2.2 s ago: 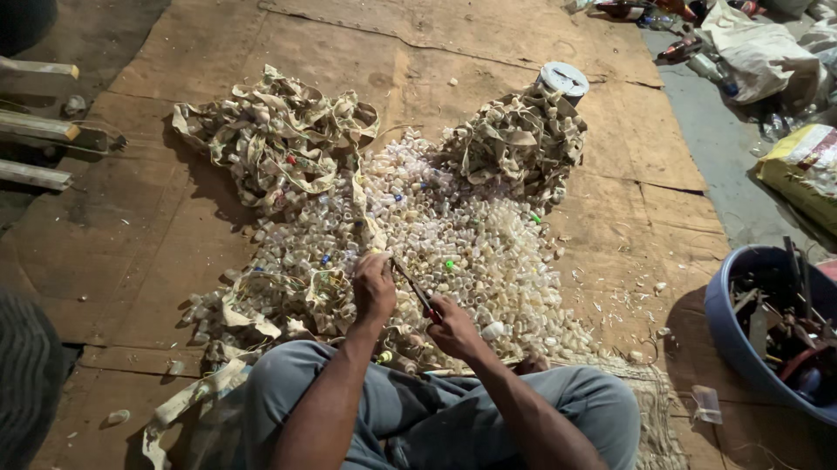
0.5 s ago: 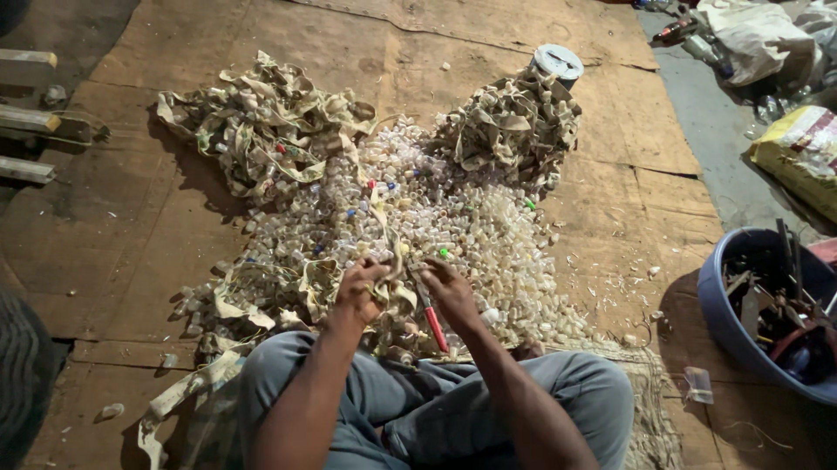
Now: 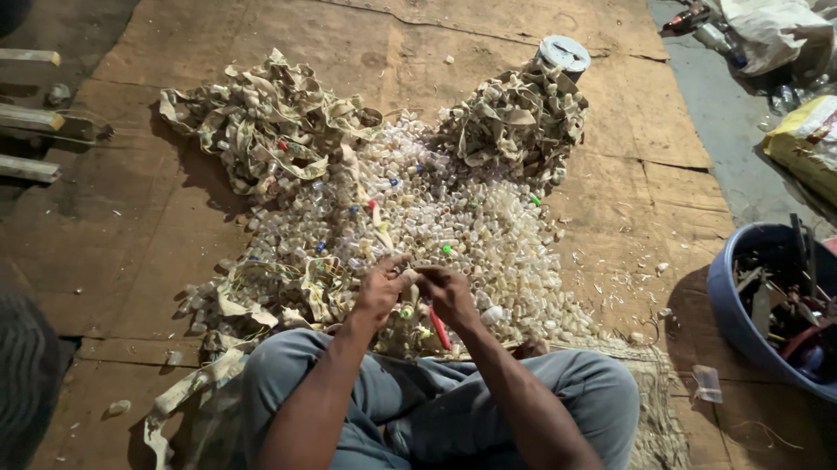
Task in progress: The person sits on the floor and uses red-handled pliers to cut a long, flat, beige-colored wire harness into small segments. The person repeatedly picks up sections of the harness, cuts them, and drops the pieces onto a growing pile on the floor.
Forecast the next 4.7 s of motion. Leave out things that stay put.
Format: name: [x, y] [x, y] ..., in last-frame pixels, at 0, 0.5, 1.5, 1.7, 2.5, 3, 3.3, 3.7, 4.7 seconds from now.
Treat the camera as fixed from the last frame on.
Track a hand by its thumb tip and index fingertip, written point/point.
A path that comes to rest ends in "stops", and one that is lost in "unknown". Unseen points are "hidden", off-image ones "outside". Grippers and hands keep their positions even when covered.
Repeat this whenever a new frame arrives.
red-handled pliers: [433, 312] [433, 315] [433, 296] [433, 291] [426, 274] [448, 266] [415, 298] [414, 289] [408, 285]
long flat beige wire harness: [398, 265] [406, 269] [385, 249] [382, 248] [365, 245] [366, 234] [364, 234] [367, 234] [348, 228]
left hand: [416, 272]/[412, 252] [426, 289]/[424, 272] [398, 265]/[396, 248] [394, 264]/[393, 248] [366, 254]/[366, 245] [375, 249]/[371, 233] [376, 249]/[370, 236] [381, 254]/[377, 238] [355, 242]/[349, 231]
right hand: [420, 275]/[415, 268] [431, 282]/[425, 276] [440, 324]/[458, 314] [437, 304]/[440, 311] [418, 289]/[407, 299] [444, 306]/[435, 281] [421, 332]/[419, 320] [420, 321]/[422, 312] [407, 316]/[408, 316]

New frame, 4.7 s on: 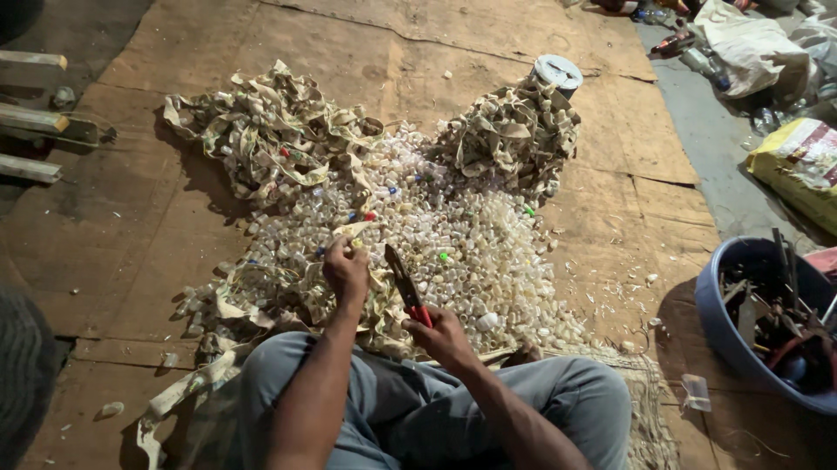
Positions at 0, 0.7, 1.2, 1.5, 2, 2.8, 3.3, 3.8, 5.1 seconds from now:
red-handled pliers: [408, 292] [441, 297] [440, 311] [445, 317] [437, 319] [440, 307] [444, 281] [450, 275] [418, 295]
long flat beige wire harness: [349, 236] [375, 258] [394, 256] [401, 264] [404, 277] [395, 264] [378, 254] [365, 243] [364, 241]
left hand: [356, 250]/[350, 240] [370, 260]/[370, 243] [380, 270]/[385, 250] [408, 280]/[397, 259] [428, 290]/[420, 274] [415, 285]/[416, 271] [403, 279]/[396, 257] [392, 265]/[380, 247] [389, 264]/[381, 247]
right hand: [407, 324]/[408, 324] [438, 312]/[438, 311] [413, 251]/[400, 248] [418, 273]/[415, 267] [424, 294]/[419, 291] [449, 309]/[461, 296] [445, 293]/[443, 306] [441, 293]/[451, 299] [420, 319]/[414, 318]

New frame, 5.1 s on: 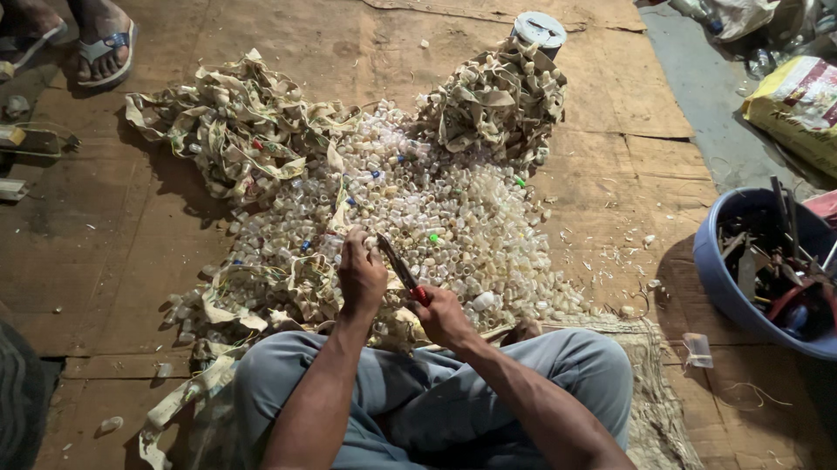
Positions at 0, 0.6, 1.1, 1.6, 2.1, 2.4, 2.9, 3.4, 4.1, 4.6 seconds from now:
red-handled pliers: [405, 277] [422, 268] [428, 256] [429, 283] [441, 287] [438, 290] [431, 296] [449, 282] [433, 266] [421, 263]
long flat beige wire harness: [345, 227] [340, 230] [341, 227] [392, 251] [425, 266] [414, 273] [403, 265] [383, 255] [361, 244] [359, 243]
left hand: [374, 248]/[363, 232] [362, 246]/[352, 231] [370, 247]/[353, 224] [391, 273]/[387, 240] [449, 320]/[447, 298] [414, 273]/[421, 282] [409, 269]/[417, 275] [389, 260]/[386, 262] [373, 245]/[363, 246] [364, 253]/[375, 255]
right hand: [409, 301]/[403, 301] [418, 284]/[423, 298] [428, 284]/[422, 268] [441, 280]/[444, 270] [437, 261]/[428, 261] [427, 274]/[413, 272] [418, 273]/[410, 267] [444, 249]/[437, 240] [434, 271]/[433, 283] [413, 279]/[401, 299]

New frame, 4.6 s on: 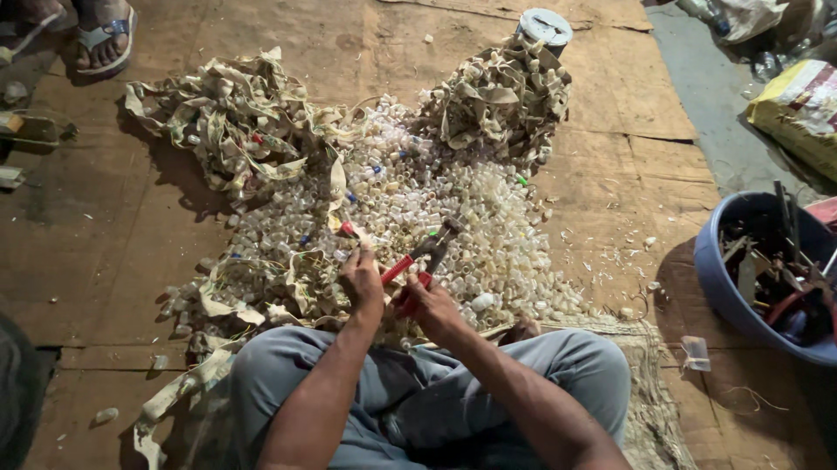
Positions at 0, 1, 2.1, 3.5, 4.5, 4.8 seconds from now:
red-handled pliers: [421, 260] [410, 282] [416, 275] [461, 243] [471, 274] [453, 296]
long flat beige wire harness: [360, 239] [360, 235] [361, 236] [364, 243] [401, 259] [398, 256]
left hand: [364, 249]/[375, 251] [370, 240]/[368, 233] [364, 243]/[373, 244] [371, 254]/[369, 263] [419, 269]/[393, 244] [412, 267]/[400, 249]
right hand: [413, 276]/[401, 296] [425, 313]/[421, 301] [427, 276]/[422, 298] [465, 260]/[460, 260] [423, 273]/[414, 266] [431, 265]/[428, 262]

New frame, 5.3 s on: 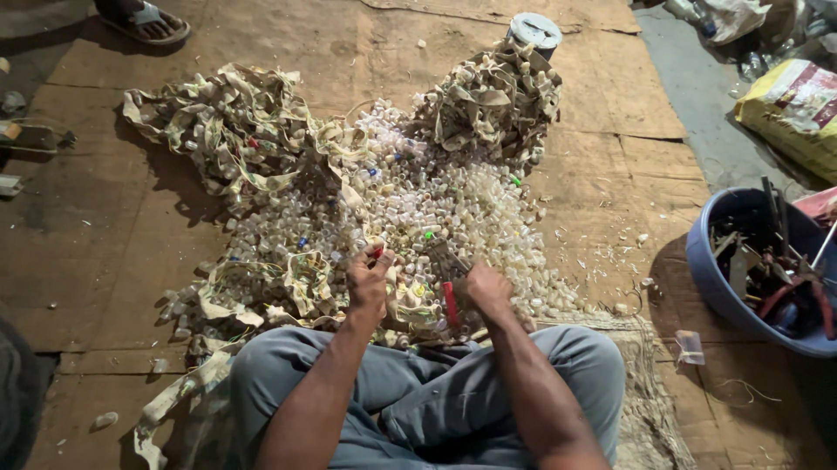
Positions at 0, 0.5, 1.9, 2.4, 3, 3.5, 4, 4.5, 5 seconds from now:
red-handled pliers: [450, 281] [445, 243] [396, 286] [394, 279] [430, 263] [439, 263] [447, 289] [475, 295] [460, 289]
long flat beige wire harness: [374, 251] [371, 247] [352, 236] [352, 232] [337, 239] [367, 249] [394, 255] [401, 266] [391, 256]
left hand: [391, 252]/[386, 245] [378, 251]/[377, 246] [361, 240]/[358, 236] [355, 239]/[357, 236] [327, 237]/[334, 233] [371, 252]/[373, 251] [397, 266]/[404, 270] [404, 268]/[384, 248] [405, 261]/[385, 244]
right hand: [467, 281]/[475, 270] [447, 260]/[439, 274] [402, 329]/[395, 315] [386, 303]/[392, 320] [420, 277]/[424, 292] [437, 278]/[436, 280] [437, 253]/[429, 246] [420, 265]/[415, 265] [419, 252]/[414, 257]

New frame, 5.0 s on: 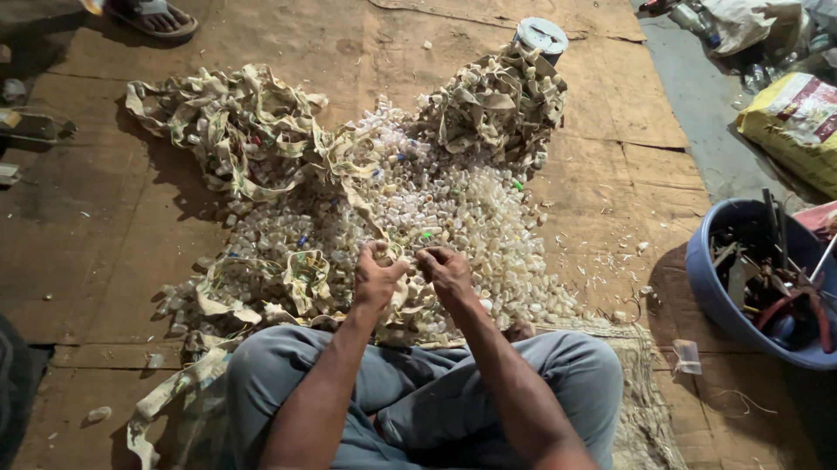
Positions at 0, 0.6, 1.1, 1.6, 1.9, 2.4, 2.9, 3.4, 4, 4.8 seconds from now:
red-handled pliers: [460, 290] [445, 283] [428, 260] [435, 251] [403, 295] [398, 285] [402, 281] [411, 275] [449, 271] [447, 309]
long flat beige wire harness: [392, 256] [366, 245] [356, 242] [338, 238] [344, 235] [350, 235] [353, 236] [341, 231] [361, 243] [423, 266]
left hand: [406, 261]/[386, 244] [384, 252]/[376, 248] [371, 252]/[371, 254] [347, 240]/[346, 244] [350, 240]/[349, 243] [363, 241]/[359, 242] [365, 245]/[361, 244] [356, 238]/[352, 235] [376, 259]/[360, 244] [408, 295]/[424, 283]
right hand: [421, 253]/[416, 258] [445, 291]/[457, 304] [420, 275]/[412, 285] [427, 280]/[428, 267] [406, 326]/[401, 314] [396, 317]/[399, 310] [402, 308]/[412, 297] [404, 291]/[408, 307] [447, 285]/[447, 284] [435, 263]/[421, 246]

